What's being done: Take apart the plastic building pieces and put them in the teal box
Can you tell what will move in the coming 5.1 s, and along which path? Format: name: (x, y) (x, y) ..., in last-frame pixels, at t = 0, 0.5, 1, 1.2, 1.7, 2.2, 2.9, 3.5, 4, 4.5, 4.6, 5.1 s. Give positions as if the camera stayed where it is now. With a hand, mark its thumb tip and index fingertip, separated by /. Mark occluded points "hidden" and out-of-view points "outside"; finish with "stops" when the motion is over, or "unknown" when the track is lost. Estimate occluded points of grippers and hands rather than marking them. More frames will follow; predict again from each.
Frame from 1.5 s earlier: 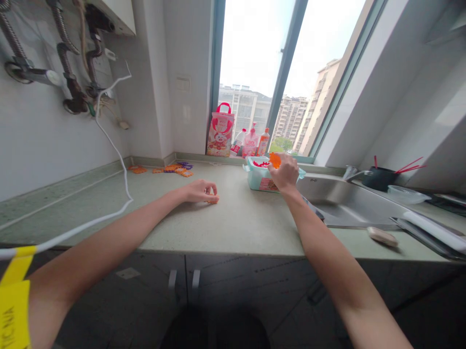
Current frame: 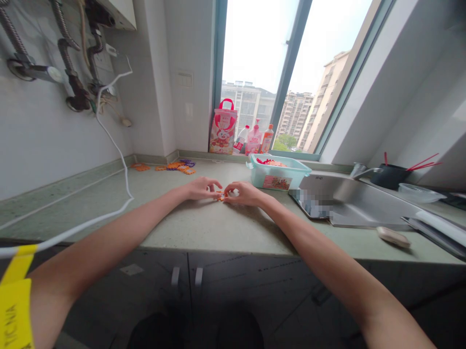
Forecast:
orange open-frame building piece: (221, 197) (225, 190) (271, 156) (274, 163) (270, 164) hidden hidden hidden hidden hidden hidden hidden
left hand: (222, 197)/(222, 192) (205, 185)/(202, 180) (185, 176)/(173, 171) (185, 175)/(175, 172) (184, 176)/(173, 172) (188, 174)/(179, 162) (193, 172)/(186, 165) (189, 175)/(188, 174) (162, 164)/(154, 161) (161, 163)/(147, 159) (160, 162)/(146, 160) (169, 177)/(159, 172)
right hand: (224, 201)/(224, 196) (231, 192)/(228, 189) (271, 161)/(273, 157) (270, 163)/(273, 164) (267, 163)/(268, 156) (225, 189)/(220, 188) (231, 199)/(226, 196) (232, 193)/(228, 192) (237, 194)/(232, 185) stops

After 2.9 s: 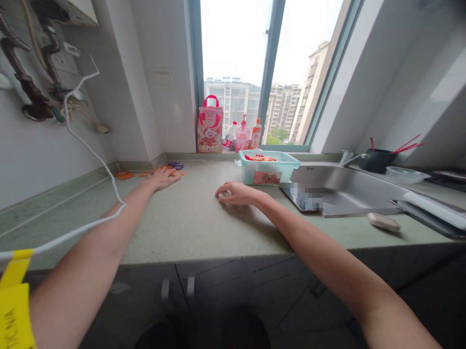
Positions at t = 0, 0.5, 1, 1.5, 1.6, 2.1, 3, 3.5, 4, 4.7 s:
orange tile with white window: hidden hidden hidden hidden hidden (151, 186) (178, 207) stops
orange toothed building tile: hidden hidden hidden hidden hidden hidden (170, 176) (170, 176) (171, 176) (179, 198)
left hand: (180, 175)/(174, 169) (176, 179)/(175, 178) (146, 169)/(138, 167) (146, 168)/(131, 166) (145, 168)/(130, 167) (154, 183)/(145, 178) (166, 171)/(162, 169) (169, 165)/(164, 163) (174, 170)/(170, 172) (184, 189)/(184, 183)
right hand: (220, 200)/(215, 197) (222, 194)/(217, 193) (227, 194)/(222, 185) (225, 192)/(221, 184) (225, 192)/(221, 184) (225, 192)/(220, 184) (225, 195)/(220, 186) (224, 193)/(221, 186) stops

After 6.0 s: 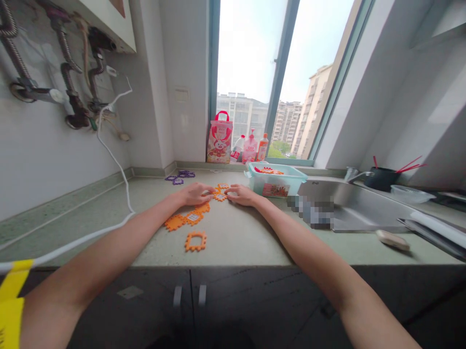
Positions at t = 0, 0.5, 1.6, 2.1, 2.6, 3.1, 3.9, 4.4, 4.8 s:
orange plastic building tile: (219, 197) (218, 196) (208, 197) (211, 200) (212, 199) (213, 199) (216, 200) (218, 200) (220, 198)
left hand: (212, 197)/(216, 194) (213, 196)/(214, 195) (205, 193)/(204, 192) (205, 193)/(204, 192) (207, 191)/(205, 192) (206, 193)/(209, 194) (208, 193)/(205, 193) stops
right hand: (227, 196)/(224, 193) (225, 199)/(219, 198) (224, 192)/(225, 189) (215, 204)/(215, 200) (219, 203)/(218, 201) (215, 201)/(211, 198) (217, 204)/(217, 199) (218, 205)/(218, 198) (219, 203)/(219, 195)

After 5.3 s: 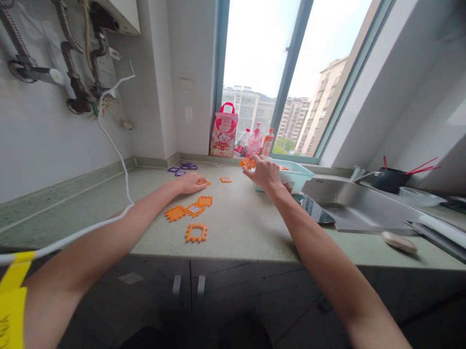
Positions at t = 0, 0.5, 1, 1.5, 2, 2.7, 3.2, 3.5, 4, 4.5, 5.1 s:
orange plastic building tile: (248, 164) (255, 165) (261, 158) (262, 163) (265, 160) (261, 158) (264, 160) (264, 159) (264, 159) (263, 157) (251, 161)
right hand: (244, 168)/(250, 162) (253, 165)/(259, 161) (258, 161)/(265, 158) (260, 164)/(266, 163) (263, 162)/(267, 162) (263, 163)/(264, 163) (266, 164)/(267, 158) (265, 164)/(266, 161) (266, 164)/(266, 162) (264, 162)/(266, 157) (253, 166)/(249, 160)

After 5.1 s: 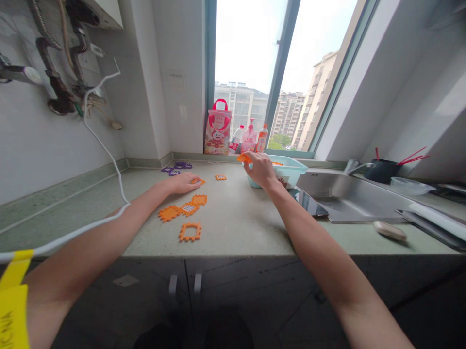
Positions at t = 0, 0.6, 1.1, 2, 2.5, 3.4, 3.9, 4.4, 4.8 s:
orange plastic building tile: (245, 158) (233, 176) (229, 189) stops
right hand: (246, 162)/(242, 157) (236, 180)/(229, 177) (229, 193)/(229, 191) (222, 189)/(224, 189) (224, 192)/(226, 192) (224, 193)/(223, 189) stops

